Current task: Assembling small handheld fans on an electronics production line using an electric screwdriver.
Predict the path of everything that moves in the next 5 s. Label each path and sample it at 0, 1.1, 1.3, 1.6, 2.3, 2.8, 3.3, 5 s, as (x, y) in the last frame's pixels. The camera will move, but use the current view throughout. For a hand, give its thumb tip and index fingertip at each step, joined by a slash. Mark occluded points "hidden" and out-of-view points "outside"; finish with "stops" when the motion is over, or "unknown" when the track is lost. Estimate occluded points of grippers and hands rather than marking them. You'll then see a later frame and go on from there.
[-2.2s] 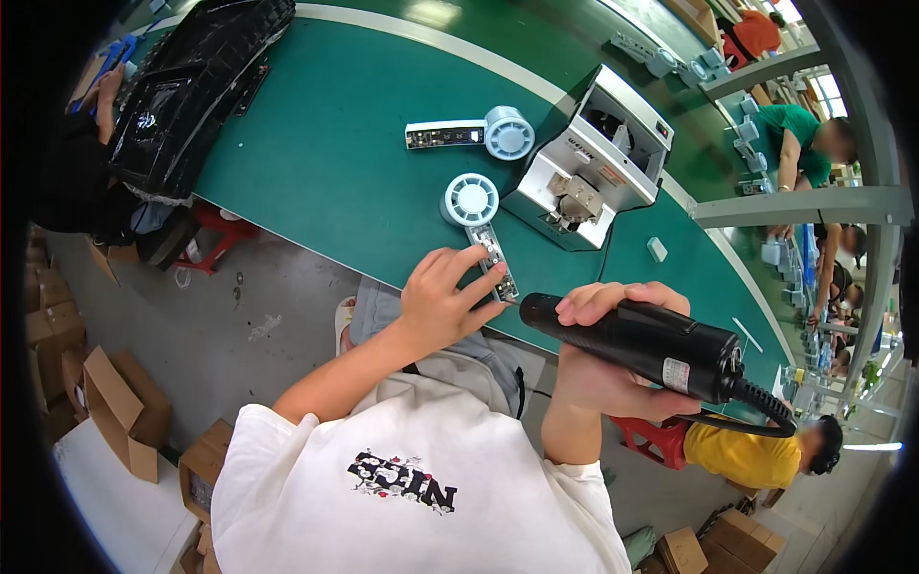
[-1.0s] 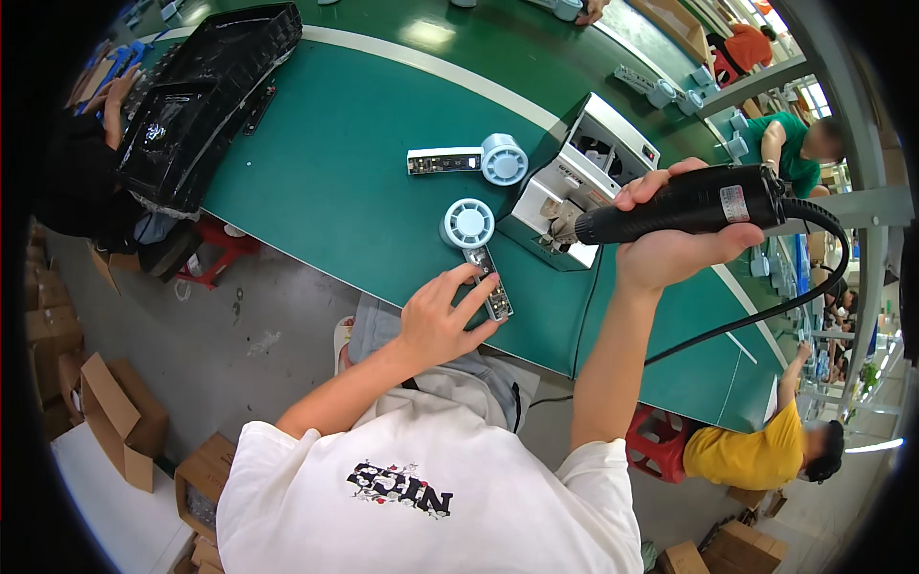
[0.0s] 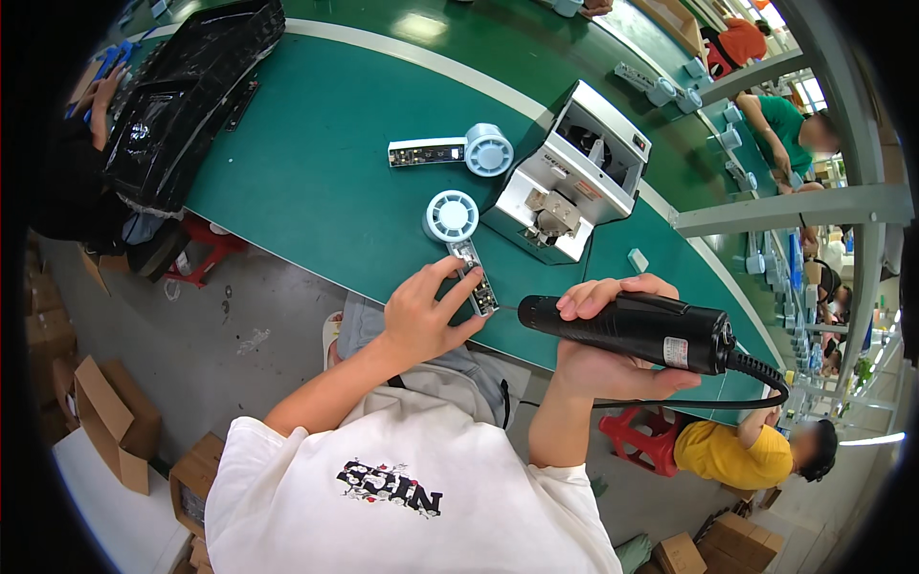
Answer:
black electric screwdriver: (626, 327) (607, 340) (682, 266) (670, 190) (636, 224) (677, 207) (616, 250) (611, 301)
left hand: (480, 311)/(480, 272) (479, 313)/(481, 274) (479, 309)/(482, 272) (476, 312)/(480, 273) (480, 315)/(482, 274) (480, 311)/(481, 274) (478, 313)/(480, 273) (494, 293)/(476, 264)
right hand: (702, 391)/(637, 279) (656, 437)/(583, 291) (774, 349)/(704, 208) (766, 226)/(659, 146) (736, 278)/(642, 168) (775, 252)/(681, 161) (735, 325)/(627, 186) (665, 366)/(641, 257)

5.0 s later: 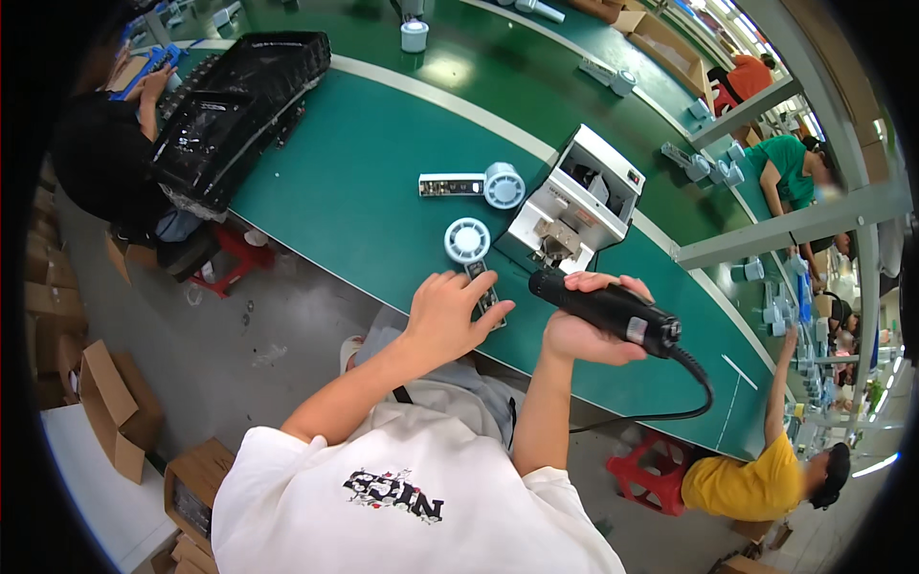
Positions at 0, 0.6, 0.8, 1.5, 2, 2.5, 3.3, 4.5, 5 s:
black electric screwdriver: (606, 310) (704, 330) (717, 298) (601, 533) (648, 453) (640, 381) (624, 366) stops
light blue handheld fan: (474, 264) (510, 74) (600, 27) (591, 43) (545, 37) stops
light blue handheld fan: (414, 32) (414, 32) (414, 32) (414, 32) (433, 45) (399, 58) (481, 267) stops
left hand: (506, 310)/(491, 283) (432, 142)/(446, 125) (499, 83)/(508, 83) (544, 76)/(549, 78) (411, 52)/(440, 40) (401, 64)/(377, 51) (480, 247)/(434, 248) (459, 345)/(470, 298) (458, 344)/(468, 296)
right hand: (654, 367)/(633, 273) (726, 421)/(751, 320) (761, 386)/(759, 291) outside/(628, 533) (686, 477)/(672, 441) (692, 383)/(657, 359) (678, 356)/(641, 342) stops

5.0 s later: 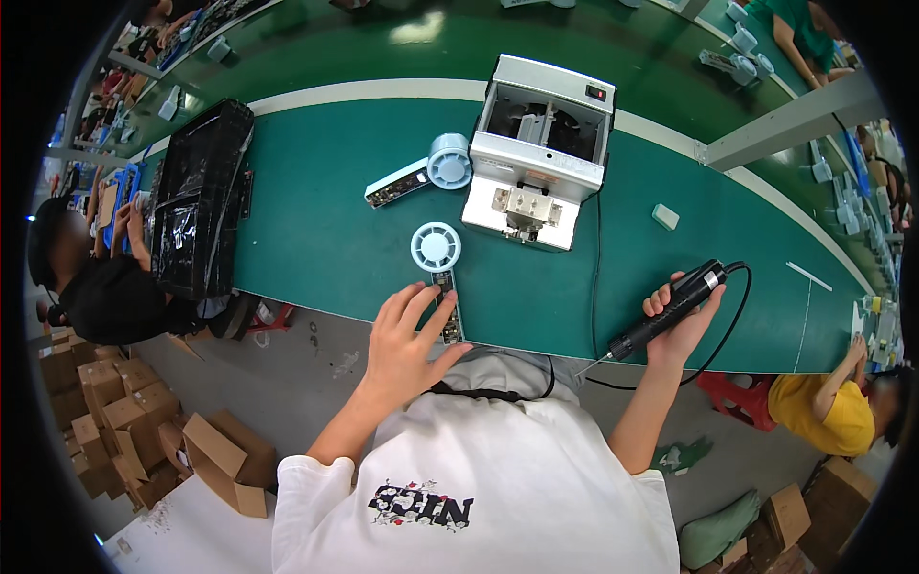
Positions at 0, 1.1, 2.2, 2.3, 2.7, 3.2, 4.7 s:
black electric screwdriver: (665, 311) (583, 174) (470, 245) (485, 242) (486, 264) (477, 257) (606, 288)
light blue handheld fan: (441, 273) (458, 269) (460, 267) stops
left hand: (464, 344)/(454, 297) (492, 322)/(464, 292) (496, 323)/(467, 289) (496, 323)/(467, 290) (496, 322)/(466, 289) (495, 321)/(465, 288) (509, 309)/(482, 282)
right hand: (726, 288)/(677, 279) (711, 196)/(568, 124) (522, 313)/(466, 193) (549, 308)/(478, 192) (567, 356)/(472, 212) (551, 342)/(458, 207) (737, 349)/(587, 222)

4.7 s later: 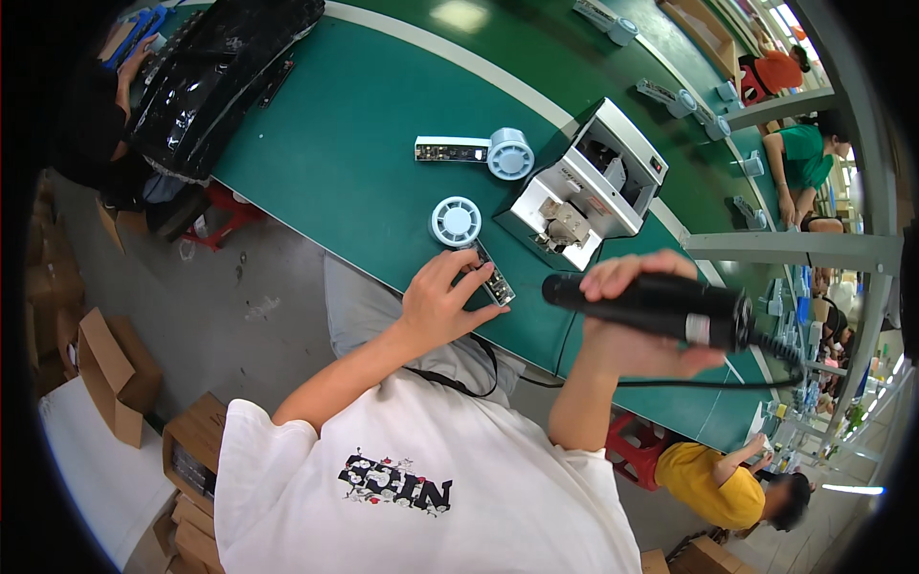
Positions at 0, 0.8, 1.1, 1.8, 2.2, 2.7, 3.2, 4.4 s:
black electric screwdriver: (649, 307) (607, 340) (599, 344) (672, 228) (634, 325) (630, 319) (628, 322) (675, 220)
left hand: (498, 305)/(490, 271) (496, 304)/(488, 271) (496, 306)/(489, 272) (498, 305)/(491, 272) (498, 304)/(492, 272) (496, 302)/(492, 272) (496, 302)/(491, 272) (446, 256)/(436, 200)
right hand: (726, 371)/(652, 257) (653, 415)/(602, 296) (633, 433)/(594, 300) (755, 283)/(668, 190) (703, 391)/(649, 282) (695, 383)/(643, 274) (693, 387)/(641, 276) (753, 262)/(669, 175)

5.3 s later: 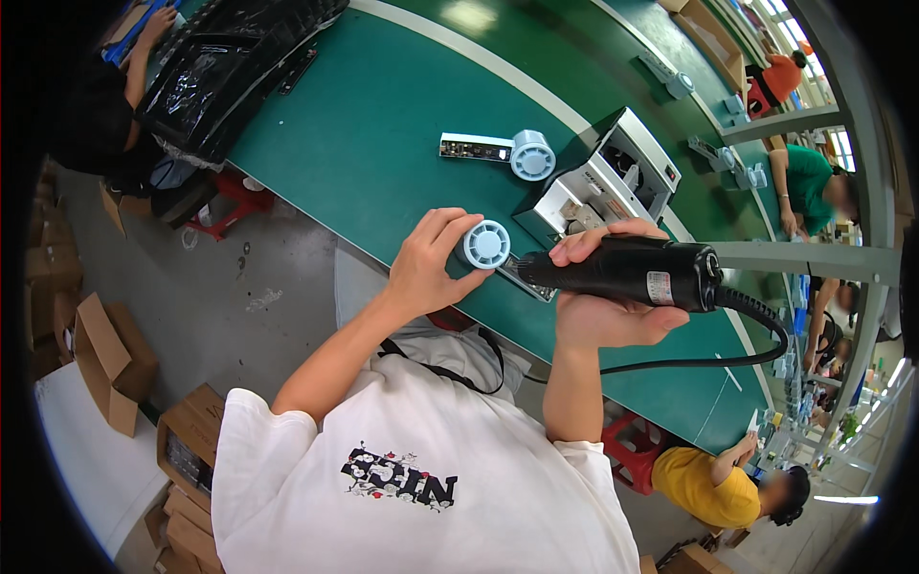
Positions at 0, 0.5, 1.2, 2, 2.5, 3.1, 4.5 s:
black electric screwdriver: (620, 271) (618, 269) (613, 284) (676, 317) (607, 338) (605, 363) (609, 348)
light blue handheld fan: (504, 260) (504, 260) (501, 260) (510, 263) (510, 258) (604, 11) (666, 81)
left hand: (482, 267)/(480, 218) (485, 264)/(480, 219) (484, 266)/(481, 220) (487, 267)/(482, 218) (483, 261)/(470, 214) (574, 7)/(615, 10) (468, 166)/(450, 151)
right hand: (698, 326)/(618, 220) (674, 331)/(605, 223) (658, 354)/(594, 235) (743, 348)/(678, 269) (643, 316)/(599, 305) (643, 348)/(606, 339) (650, 339)/(609, 312)

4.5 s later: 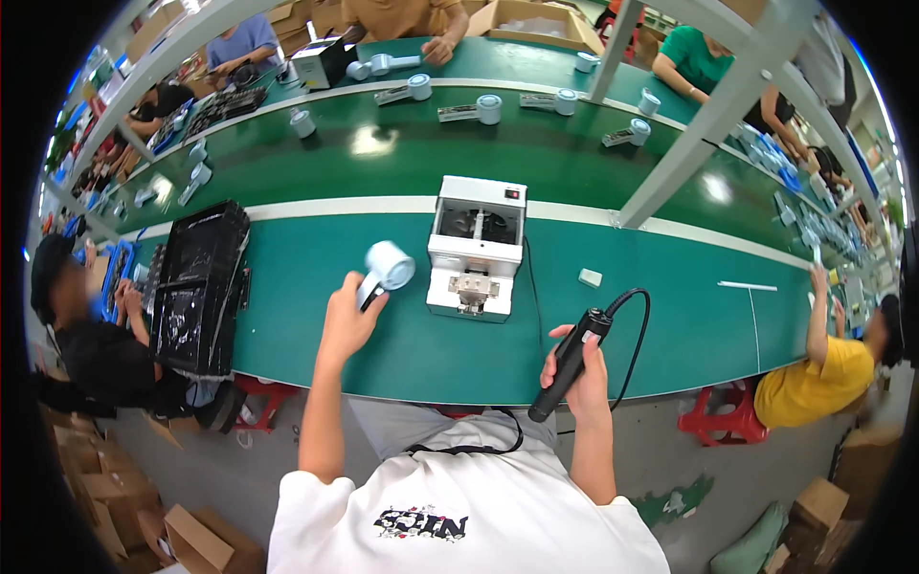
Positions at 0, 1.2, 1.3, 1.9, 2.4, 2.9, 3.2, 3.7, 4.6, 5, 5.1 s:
black electric screwdriver: (570, 363) (555, 370) (557, 368) (581, 358) (534, 335) (554, 347) (564, 356) stops
light blue handheld fan: (379, 276) (491, 350) (490, 349) (461, 339) (452, 326) (515, 322) (547, 325) (568, 331) (611, 339) stops
left hand: (383, 295)/(365, 292) (507, 370)/(492, 352) (507, 370)/(492, 352) (486, 360)/(465, 341) (472, 345)/(447, 320) (515, 350)/(498, 324) (536, 351)/(525, 325) (552, 356)/(543, 328) (561, 341)/(594, 322) (569, 333)/(600, 317) (571, 333)/(602, 317)
right hand: (599, 332)/(555, 333) (526, 379)/(544, 345) (528, 377)/(546, 345) (638, 323)/(620, 308) (589, 326)/(570, 310) (594, 345)/(585, 339) (604, 340)/(592, 337) (596, 344)/(590, 350) (607, 336)/(593, 322) stops

